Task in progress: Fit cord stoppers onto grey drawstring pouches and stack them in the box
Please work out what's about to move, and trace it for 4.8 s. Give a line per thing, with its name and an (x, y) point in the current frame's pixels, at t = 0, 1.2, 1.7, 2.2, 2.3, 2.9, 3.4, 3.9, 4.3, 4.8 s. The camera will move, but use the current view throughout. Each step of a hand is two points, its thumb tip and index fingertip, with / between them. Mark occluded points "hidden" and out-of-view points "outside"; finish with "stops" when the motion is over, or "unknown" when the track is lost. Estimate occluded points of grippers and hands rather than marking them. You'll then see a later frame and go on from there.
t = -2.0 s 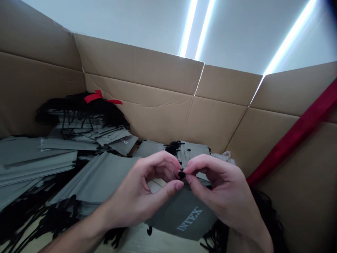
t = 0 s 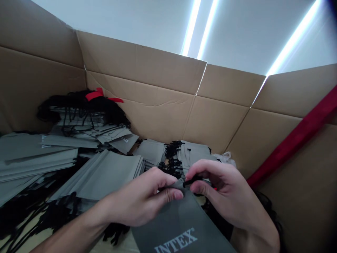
grey INTEX drawstring pouch: (176, 231) (158, 222) (171, 217) (158, 222) (155, 223) (168, 206) (172, 192) (176, 189) (182, 207) (166, 233)
left hand: (192, 198)/(162, 204) (168, 159)/(159, 177) (174, 158)/(163, 178) (174, 153)/(164, 179) (175, 154)/(166, 181) (174, 156)/(165, 177) (159, 140)/(159, 162) (163, 171)/(151, 176) (167, 184)/(162, 186) (191, 188)/(170, 197)
right hand: (188, 180)/(188, 183) (177, 184)/(173, 185) (185, 186)/(171, 194) (175, 185)/(168, 184) (172, 187)/(169, 183) (171, 193)/(167, 204) (184, 179)/(185, 187) (191, 167)/(192, 164) (190, 163)/(188, 173) (192, 170)/(187, 174)

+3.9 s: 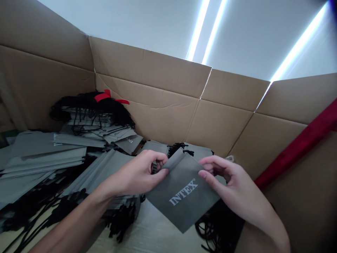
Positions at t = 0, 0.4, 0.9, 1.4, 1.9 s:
grey INTEX drawstring pouch: (183, 190) (189, 207) (173, 231) (163, 220) (166, 213)
left hand: (170, 172)/(159, 176) (174, 184)/(169, 186) (198, 189)/(178, 197) (181, 159)/(165, 177) (176, 152)/(160, 171)
right hand: (198, 169)/(197, 166) (196, 165)/(194, 174) (198, 172)/(193, 176) (185, 163)/(177, 162) (176, 161)/(170, 158)

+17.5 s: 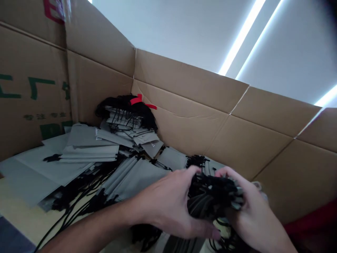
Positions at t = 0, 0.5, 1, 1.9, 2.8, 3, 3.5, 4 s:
bundle of grey drawstring pouches: (205, 204) (211, 210) (205, 198) (203, 196) (199, 179) stops
left hand: (226, 243)/(208, 187) (208, 210)/(213, 198) (207, 179)/(199, 174) (203, 177)/(199, 172) (189, 179)/(193, 172) (187, 179)/(194, 175) (187, 180)/(192, 178) (181, 180)/(186, 173)
right hand: (221, 202)/(215, 187) (221, 195)/(214, 173) (221, 177)/(223, 165) (215, 165)/(213, 155) (211, 172)/(214, 151) (205, 172)/(209, 156) (213, 169)/(212, 153) (210, 174)/(212, 175)

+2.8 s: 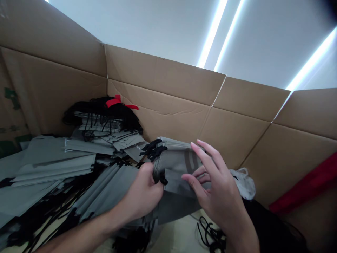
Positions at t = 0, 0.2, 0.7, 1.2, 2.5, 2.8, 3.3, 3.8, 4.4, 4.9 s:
bundle of grey drawstring pouches: (176, 181) (176, 181) (175, 180) (177, 181) (176, 179) (174, 177) (173, 177) (176, 178) (178, 188) (180, 191)
left hand: (167, 182)/(173, 174) (165, 183)/(173, 177) (166, 184)/(172, 180) (162, 184)/(167, 175) (168, 196)/(176, 176) (169, 189)/(173, 175) (168, 191)/(173, 176) (164, 192)/(169, 179) (168, 182)/(174, 177) (174, 182)/(173, 182)
right hand: (189, 172)/(189, 148) (185, 171)/(186, 154) (189, 169)/(187, 151) (186, 175)/(188, 175) (186, 172)/(188, 146) (193, 171)/(186, 166) (190, 178)/(184, 178) (194, 169)/(200, 148) (184, 181)/(187, 168) (195, 167)/(191, 168)

